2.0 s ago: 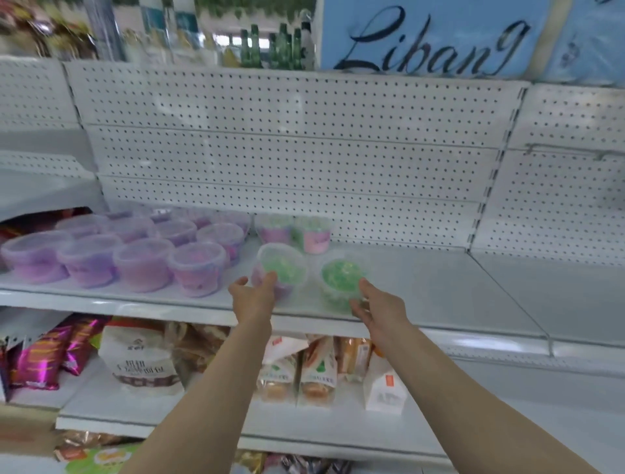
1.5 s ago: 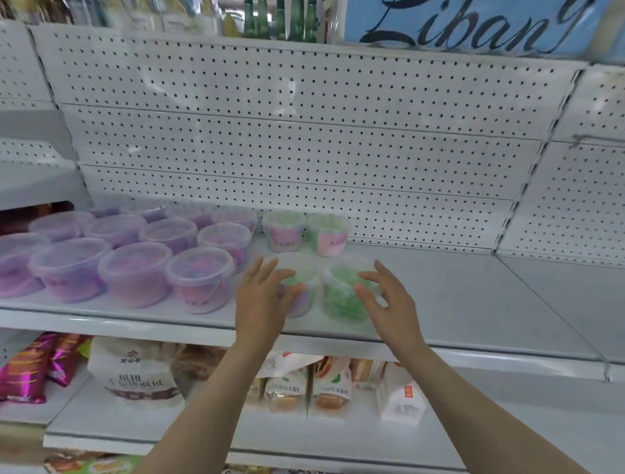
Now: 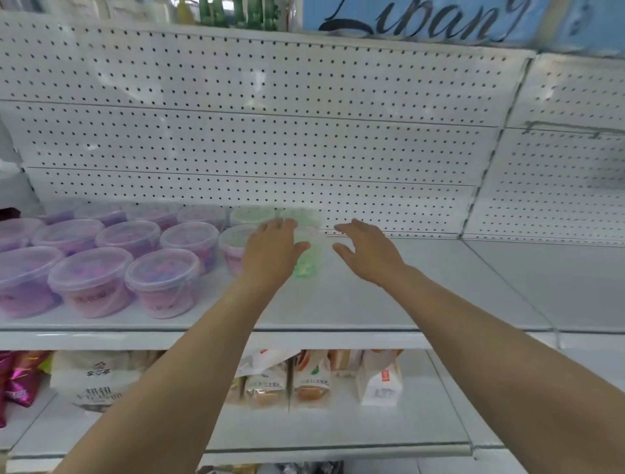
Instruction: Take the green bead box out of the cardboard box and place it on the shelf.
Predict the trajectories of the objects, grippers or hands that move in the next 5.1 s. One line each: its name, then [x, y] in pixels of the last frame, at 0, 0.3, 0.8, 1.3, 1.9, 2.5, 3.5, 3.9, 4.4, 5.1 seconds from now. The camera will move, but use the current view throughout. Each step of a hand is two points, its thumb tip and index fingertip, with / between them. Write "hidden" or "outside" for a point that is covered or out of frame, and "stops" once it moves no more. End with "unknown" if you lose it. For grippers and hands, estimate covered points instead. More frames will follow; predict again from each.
green bead box: hidden hidden hidden outside outside outside outside [400, 406] [255, 289] [250, 284]
green bead box: hidden hidden hidden outside outside outside outside [521, 422] [327, 292] [307, 286]
left hand: [305, 240]/[290, 224] [440, 244]/[419, 214] outside outside/[566, 473] outside outside outside [380, 413]/[350, 400] [240, 288]/[226, 294] [255, 295]/[239, 280]
right hand: [336, 242]/[339, 223] [474, 241]/[469, 209] outside outside outside outside outside [518, 404]/[511, 406] [346, 294]/[349, 302] [319, 290]/[322, 272]

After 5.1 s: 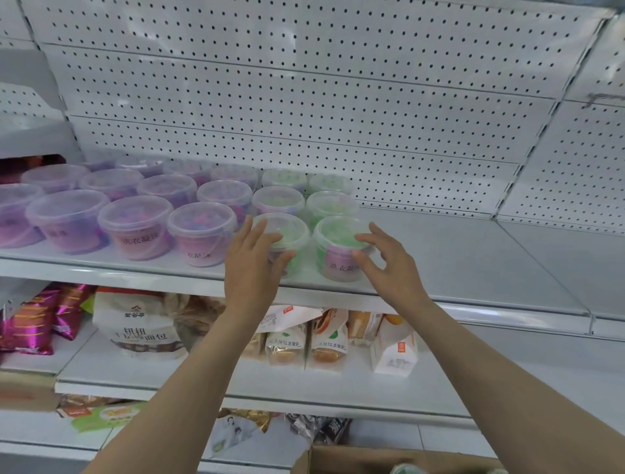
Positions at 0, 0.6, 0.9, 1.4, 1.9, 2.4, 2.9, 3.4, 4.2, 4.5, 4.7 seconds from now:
green bead box: [283, 242] [272, 234] [263, 240] stops
green bead box: outside outside outside outside outside outside outside outside [470, 418] [475, 355] [452, 317]
green bead box: outside outside outside outside outside outside outside outside [553, 440] [578, 380] [569, 331]
left hand: [291, 251]/[275, 236] [300, 246]/[277, 233] [349, 233]/[326, 206] [575, 248]/[556, 202] [577, 424]/[540, 380] outside outside outside [532, 465]/outside [535, 398]/[511, 426] [497, 344]/[476, 365]
right hand: [354, 252]/[357, 236] [342, 251]/[347, 235] [390, 236]/[391, 215] [614, 245]/[598, 202] [616, 411]/[591, 379] outside outside outside outside outside outside/[624, 368]

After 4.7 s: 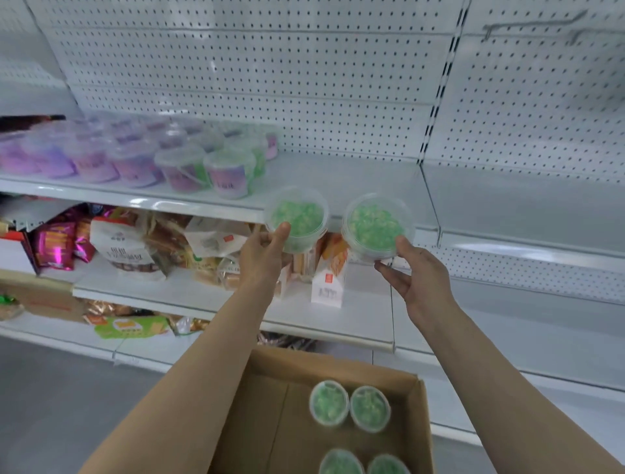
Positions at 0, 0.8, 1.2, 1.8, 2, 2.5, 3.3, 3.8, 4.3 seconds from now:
green bead box: [297, 220] [300, 184] [305, 180] [306, 156] [308, 153] [307, 145] [310, 139] [301, 143] [301, 143]
green bead box: [377, 227] [355, 186] [352, 182] [344, 160] [341, 154] [336, 142] [336, 140] [343, 149] [343, 149]
left hand: [286, 221]/[282, 243] [305, 175]/[292, 168] [307, 176]/[300, 172] [314, 157]/[310, 151] [312, 148]/[303, 148] [303, 136]/[307, 141] [311, 135]/[307, 134] [362, 102]/[360, 83] [439, 162]/[437, 128]
right hand: [397, 238]/[398, 248] [370, 173]/[371, 194] [350, 186]/[360, 175] [345, 162]/[351, 155] [343, 156]/[349, 148] [338, 144]/[344, 139] [346, 139]/[353, 127] [404, 97]/[408, 71] [496, 155]/[495, 112]

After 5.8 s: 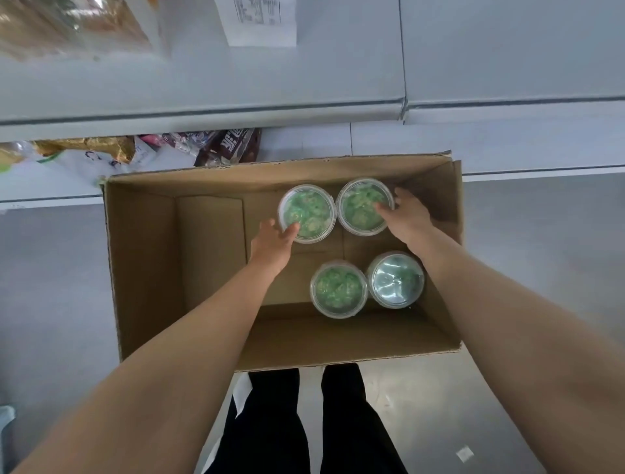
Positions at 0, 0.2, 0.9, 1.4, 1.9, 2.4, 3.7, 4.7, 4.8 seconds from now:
green bead box: [307, 213] [306, 213] [293, 216] [308, 191] hidden hidden hidden hidden hidden
green bead box: [365, 206] [364, 212] [364, 219] [494, 222] hidden hidden hidden hidden hidden
left hand: [298, 220]/[275, 220] [298, 221]/[287, 231] [282, 227]/[279, 238] [279, 217]/[285, 242] unknown
right hand: [376, 202]/[396, 190] [379, 211]/[390, 204] [381, 224]/[389, 230] [522, 206]/[488, 207] unknown

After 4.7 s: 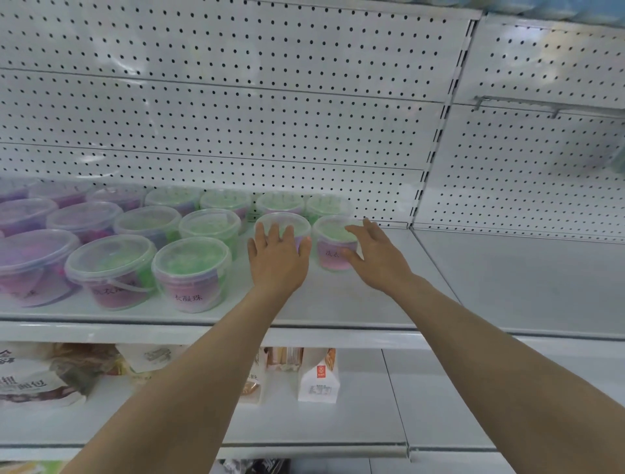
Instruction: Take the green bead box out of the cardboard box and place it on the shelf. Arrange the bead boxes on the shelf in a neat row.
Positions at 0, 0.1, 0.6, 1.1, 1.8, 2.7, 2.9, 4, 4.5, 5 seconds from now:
green bead box: outside outside outside outside outside outside outside [282, 306] [278, 277] [277, 313]
green bead box: outside outside outside outside outside outside outside [371, 313] [345, 285] [339, 285]
left hand: [306, 239]/[287, 227] [313, 240]/[290, 227] [420, 236]/[400, 194] [584, 363]/[550, 295] outside outside outside [266, 300]/[264, 324] [302, 319]/[287, 284] [277, 336]/[255, 278]
right hand: [350, 248]/[351, 224] [360, 245]/[360, 217] [475, 226]/[471, 184] outside/[619, 283] outside outside outside [395, 305]/[392, 318] [353, 309]/[358, 275] [348, 314]/[351, 263]

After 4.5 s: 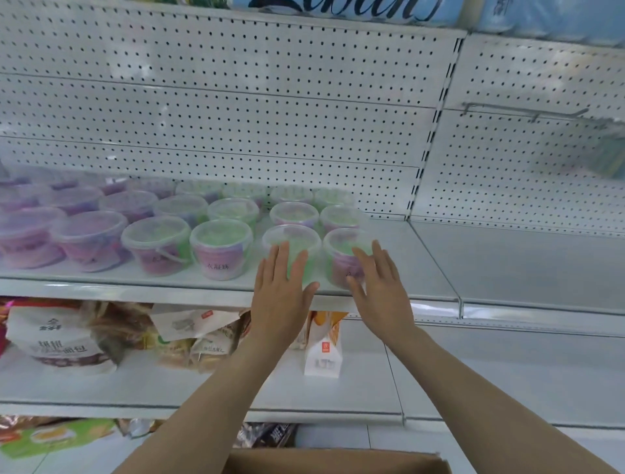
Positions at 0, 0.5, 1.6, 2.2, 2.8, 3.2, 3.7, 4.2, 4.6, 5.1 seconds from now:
left hand: [311, 283]/[299, 255] [295, 278]/[278, 239] outside outside outside outside outside outside outside [103, 187]/[108, 186]
right hand: [353, 276]/[357, 249] [348, 268]/[351, 232] outside [6, 176]/[31, 170] [9, 183]/[30, 179] outside outside outside outside/[24, 176] [117, 185]/[137, 188]

